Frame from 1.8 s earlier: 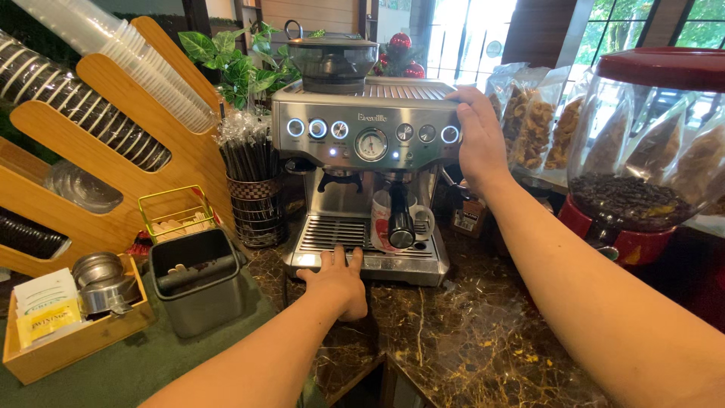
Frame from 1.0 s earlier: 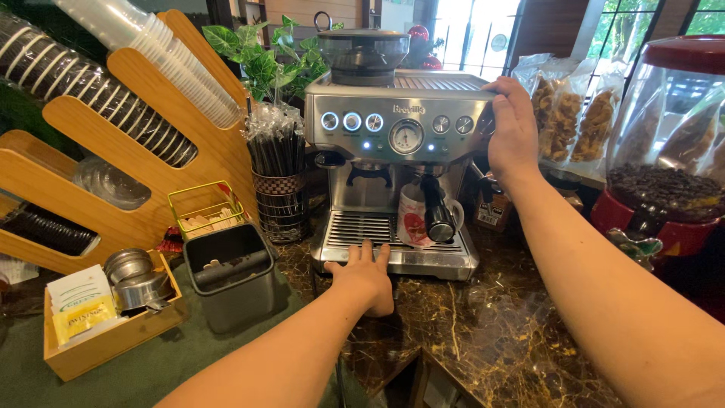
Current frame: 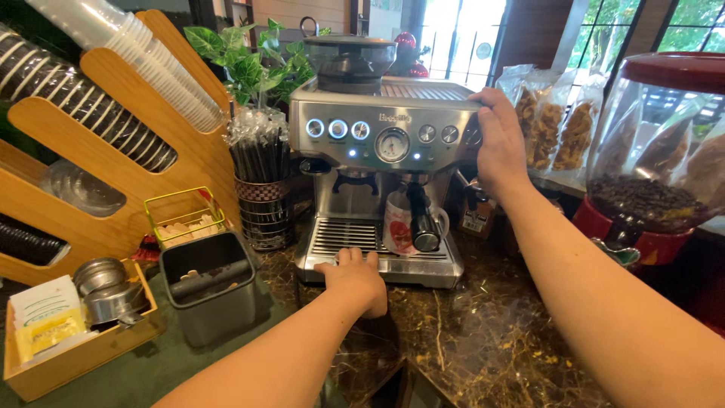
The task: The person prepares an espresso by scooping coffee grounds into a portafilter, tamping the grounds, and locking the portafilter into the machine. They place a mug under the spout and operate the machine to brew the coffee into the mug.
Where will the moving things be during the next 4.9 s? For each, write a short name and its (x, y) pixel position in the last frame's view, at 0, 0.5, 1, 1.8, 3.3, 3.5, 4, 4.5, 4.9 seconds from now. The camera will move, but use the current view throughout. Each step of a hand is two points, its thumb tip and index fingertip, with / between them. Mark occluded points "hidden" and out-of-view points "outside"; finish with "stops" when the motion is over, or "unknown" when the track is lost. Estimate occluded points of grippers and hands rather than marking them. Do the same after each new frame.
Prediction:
left hand: (368, 308)/(366, 254) (373, 313)/(368, 251) (376, 315)/(371, 249) (377, 312)/(372, 250) (379, 308)/(373, 251) (378, 310)/(372, 253) (411, 257)/(374, 217) (422, 230)/(386, 205) (428, 230)/(389, 206)
right hand: (485, 113)/(472, 103) (487, 112)/(474, 101) (487, 115)/(474, 101) (480, 120)/(474, 105) (485, 120)/(477, 103) (488, 118)/(477, 104) (496, 111)/(475, 99) (497, 112)/(477, 91) (469, 222)/(494, 184)

